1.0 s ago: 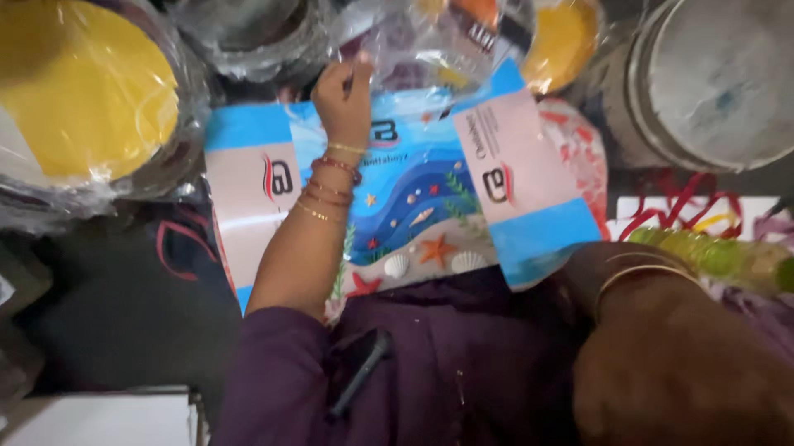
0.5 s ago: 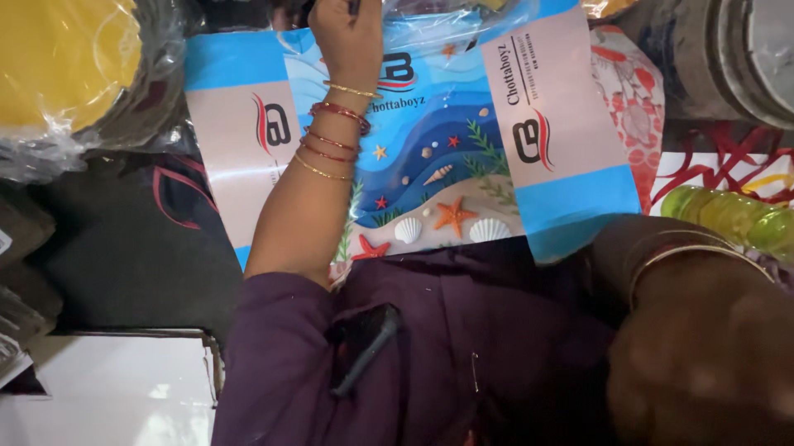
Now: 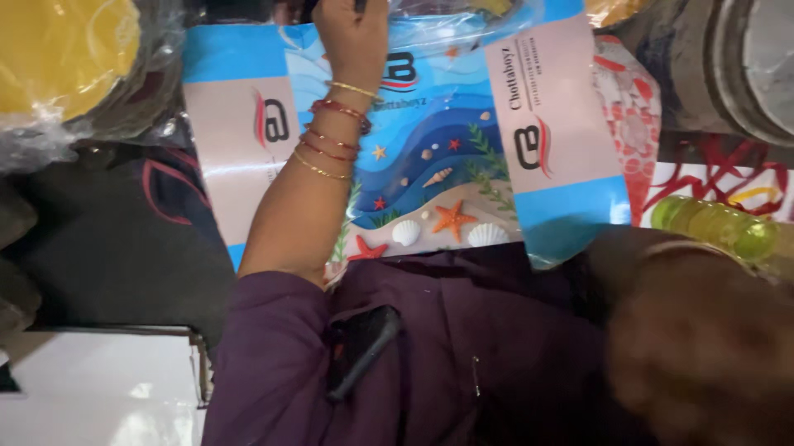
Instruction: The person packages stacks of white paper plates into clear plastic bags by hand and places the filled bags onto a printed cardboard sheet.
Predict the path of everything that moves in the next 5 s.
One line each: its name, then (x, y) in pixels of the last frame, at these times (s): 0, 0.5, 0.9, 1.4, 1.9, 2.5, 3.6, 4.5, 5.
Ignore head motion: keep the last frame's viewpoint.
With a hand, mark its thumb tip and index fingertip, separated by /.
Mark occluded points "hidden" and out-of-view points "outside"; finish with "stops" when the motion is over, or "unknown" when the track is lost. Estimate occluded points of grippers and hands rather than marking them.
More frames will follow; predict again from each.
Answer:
clear plastic bag: (447, 17) (429, 13) (429, 11) (429, 8) outside outside outside outside outside
left hand: outside/(366, 7) outside/(334, 4) unknown
right hand: (754, 435)/(632, 415) outside/(631, 413) outside/(581, 408) outside/(589, 393) outside/(615, 422) (390, 118)/(373, 130) (377, 134)/(368, 111) outside unknown

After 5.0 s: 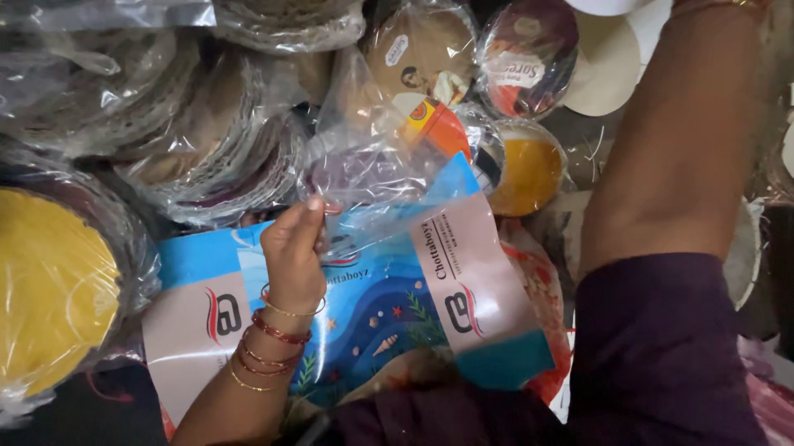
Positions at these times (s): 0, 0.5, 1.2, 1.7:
clear plastic bag: (378, 161) (361, 157) (331, 179) (372, 161)
stack of orange patterned paper plates: hidden hidden (403, 248) (406, 184)
left hand: (314, 202)/(337, 210) (314, 204)/(331, 209) (343, 242)/(340, 230) (407, 292)/(408, 271)

